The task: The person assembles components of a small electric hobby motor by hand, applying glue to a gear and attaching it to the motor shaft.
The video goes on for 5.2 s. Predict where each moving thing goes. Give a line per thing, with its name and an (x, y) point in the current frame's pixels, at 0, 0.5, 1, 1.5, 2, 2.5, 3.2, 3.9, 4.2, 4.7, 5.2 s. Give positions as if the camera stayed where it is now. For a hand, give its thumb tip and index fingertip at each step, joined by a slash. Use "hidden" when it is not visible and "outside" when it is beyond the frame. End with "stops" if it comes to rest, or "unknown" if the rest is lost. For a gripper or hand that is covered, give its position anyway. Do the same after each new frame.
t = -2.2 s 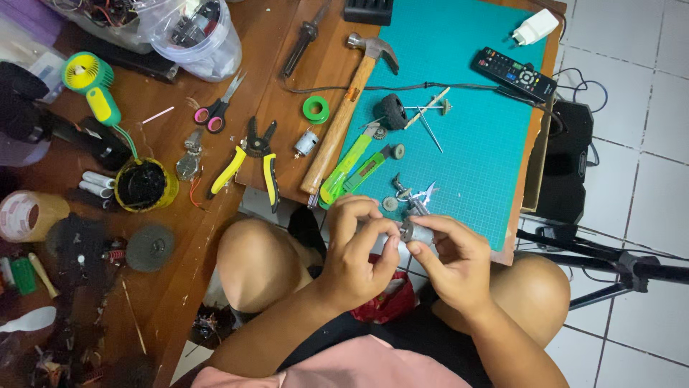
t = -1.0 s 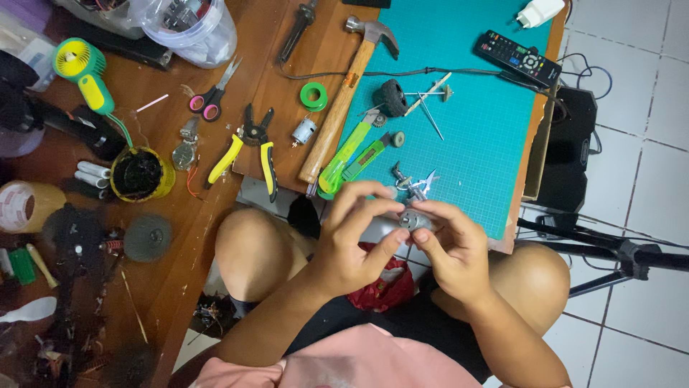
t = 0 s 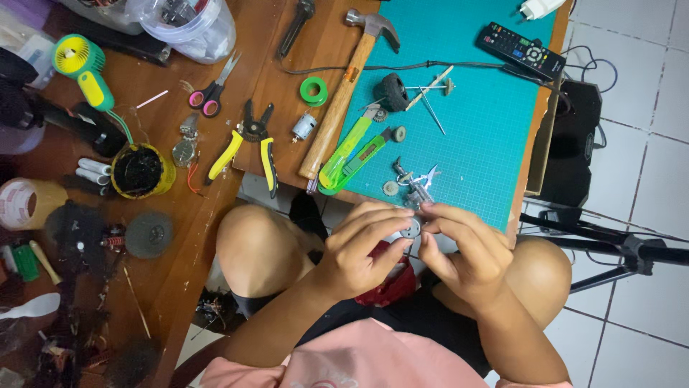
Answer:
small silver DC motor: (410, 227) (407, 234) (405, 234) (405, 236) (401, 239) (409, 232) (413, 235) (414, 236) (413, 233) (414, 234) (419, 234)
left hand: (407, 236)/(405, 218) (403, 243)/(404, 231) (398, 244)/(398, 232) (398, 247)/(398, 235) (396, 248)/(396, 240) (396, 248)/(381, 216) (384, 236)/(384, 234) (391, 228)/(389, 227) (388, 251)/(395, 244) (391, 238)/(393, 232) (399, 222)/(400, 218)
right hand: (423, 225)/(432, 221) (420, 231)/(429, 229) (420, 234)/(401, 216) (417, 234)/(397, 224) (408, 242)/(390, 236) (410, 241)/(395, 227) (408, 248)/(400, 230) (403, 249)/(406, 229) (403, 244)/(408, 221) (403, 247)/(410, 222) (409, 245)/(419, 220)

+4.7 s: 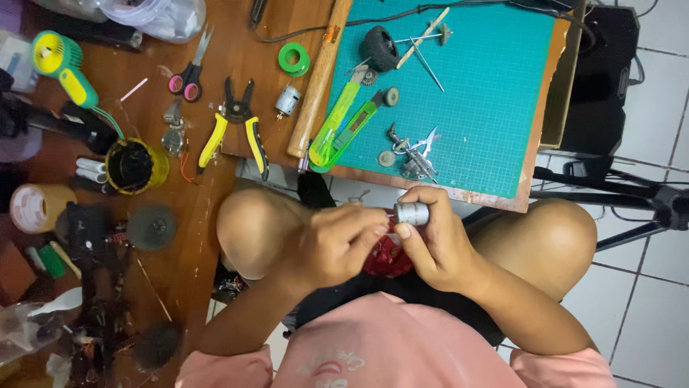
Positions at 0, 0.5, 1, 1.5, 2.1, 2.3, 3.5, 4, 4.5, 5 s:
left hand: (382, 222)/(385, 216) (391, 204)/(392, 200) (387, 201)/(393, 197) (379, 228)/(386, 218) (381, 219)/(381, 213) (377, 229)/(380, 222) (381, 200)/(384, 196) (384, 197)/(387, 192) (383, 207)/(384, 203) (380, 215)/(380, 213)
right hand: (401, 228)/(409, 200) (408, 225)/(418, 199) (402, 229)/(413, 202) (403, 220)/(415, 193) (400, 224)/(410, 197) (400, 222)/(410, 196) (399, 219)/(407, 196) (400, 217)/(409, 196) (399, 216)/(407, 193) (400, 212)/(409, 192)

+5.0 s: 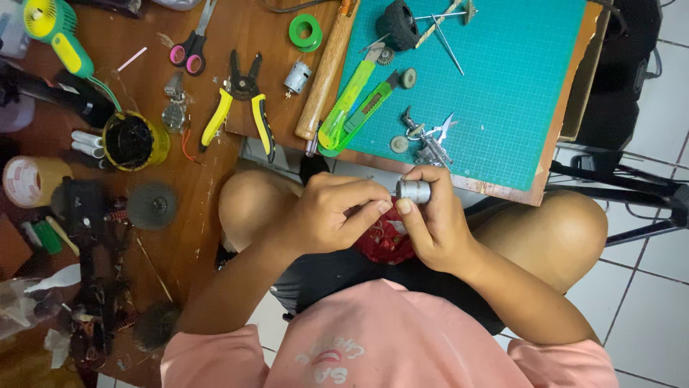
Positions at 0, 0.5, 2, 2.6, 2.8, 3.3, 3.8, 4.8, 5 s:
small silver DC motor: (413, 191) (413, 192) (406, 183) hidden hidden hidden hidden (384, 202) (417, 210)
left hand: (384, 202)/(384, 200) (388, 175)/(389, 173) (383, 185)/(386, 182) (402, 191)/(402, 183) (412, 197)/(406, 188) (404, 218)/(407, 212) (286, 273)/(272, 263) (94, 163)/(97, 156) (71, 177)/(74, 169)
right hand: (402, 199)/(412, 178) (402, 203)/(407, 182) (397, 195)/(403, 172) (390, 204)/(398, 177) (392, 203)/(394, 180) (402, 210)/(405, 197) (430, 193)/(436, 185) (413, 201)/(407, 190) (445, 208)/(439, 199)

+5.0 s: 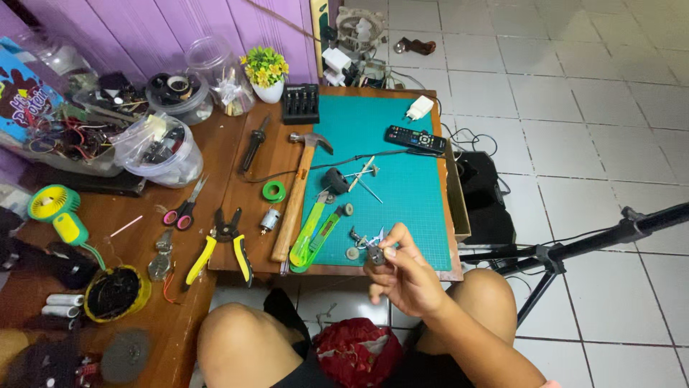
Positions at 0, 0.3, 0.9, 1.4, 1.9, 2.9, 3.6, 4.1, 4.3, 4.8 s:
small silver DC motor: (376, 255) (378, 255) (413, 246) (437, 246) (434, 248) (412, 255) (409, 258) stops
beige plastic gear: (352, 253) (352, 253) (352, 253) (352, 253) (352, 253) hidden (395, 263) stops
white glue bottle: hidden hidden (251, 244) (250, 201) (255, 206) (264, 205) stops
left hand: (105, 295)/(105, 291) (70, 360)/(74, 347) (261, 251)/(256, 240) (258, 207)/(251, 204) (258, 215)/(251, 208) (352, 242)/(351, 233) (387, 268)/(390, 256) (389, 268)/(389, 253) stops
right hand: (391, 250)/(387, 246) (391, 251)/(391, 247) (426, 244)/(427, 242) (451, 243)/(451, 245) (449, 244)/(446, 243) (421, 254)/(423, 249) (411, 266)/(416, 261) (412, 267)/(417, 263) stops

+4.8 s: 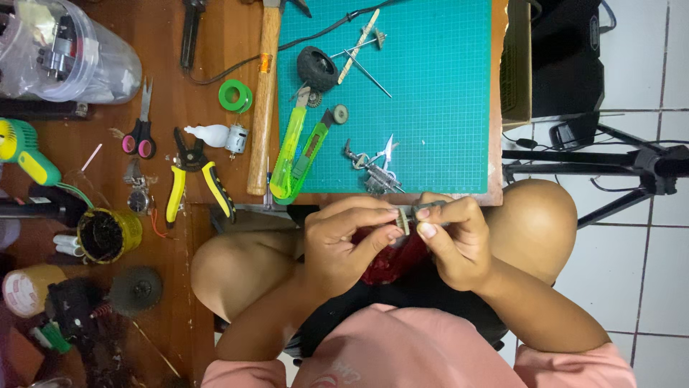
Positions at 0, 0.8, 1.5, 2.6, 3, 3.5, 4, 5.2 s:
small silver DC motor: (426, 212) (428, 213) (424, 218) (426, 194) (415, 183) (407, 182) (408, 181) (415, 196)
beige plastic gear: (404, 221) (407, 224) (406, 227) (407, 183) (408, 173) (401, 173) (405, 168) (410, 186)
left hand: (395, 231)/(391, 214) (396, 230)/(396, 218) (399, 234)/(395, 222) (398, 231)/(386, 200) (388, 205)/(392, 205) (391, 200)/(379, 177) (380, 198)/(378, 192) (267, 171)/(240, 159)
right hand: (423, 226)/(433, 222) (427, 229)/(435, 226) (421, 233)/(427, 227) (429, 203)/(431, 189) (421, 191)/(423, 164) (411, 193)/(411, 154) (414, 190)/(408, 158) (416, 205)/(409, 170)

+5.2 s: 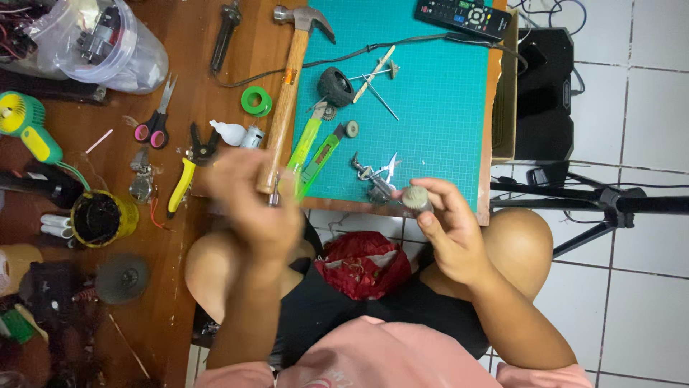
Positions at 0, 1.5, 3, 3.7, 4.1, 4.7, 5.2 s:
beige plastic gear: (415, 197) (413, 254) (413, 251) (412, 253) (414, 252) (417, 250) (416, 234)
white glue bottle: (230, 133) (325, 240) (361, 263) (359, 264) (354, 261) (310, 224) (253, 123)
left hand: (288, 169)/(266, 155) (330, 259)/(325, 231) (350, 277)/(353, 256) (351, 275)/(349, 256) (345, 274)/(346, 255) (298, 240)/(313, 219) (263, 138)/(257, 128)
right hand: (421, 213)/(416, 182) (427, 265)/(407, 236) (435, 263)/(400, 233) (435, 264)/(401, 234) (436, 264)/(402, 234) (433, 258)/(410, 235) (438, 241)/(417, 217)

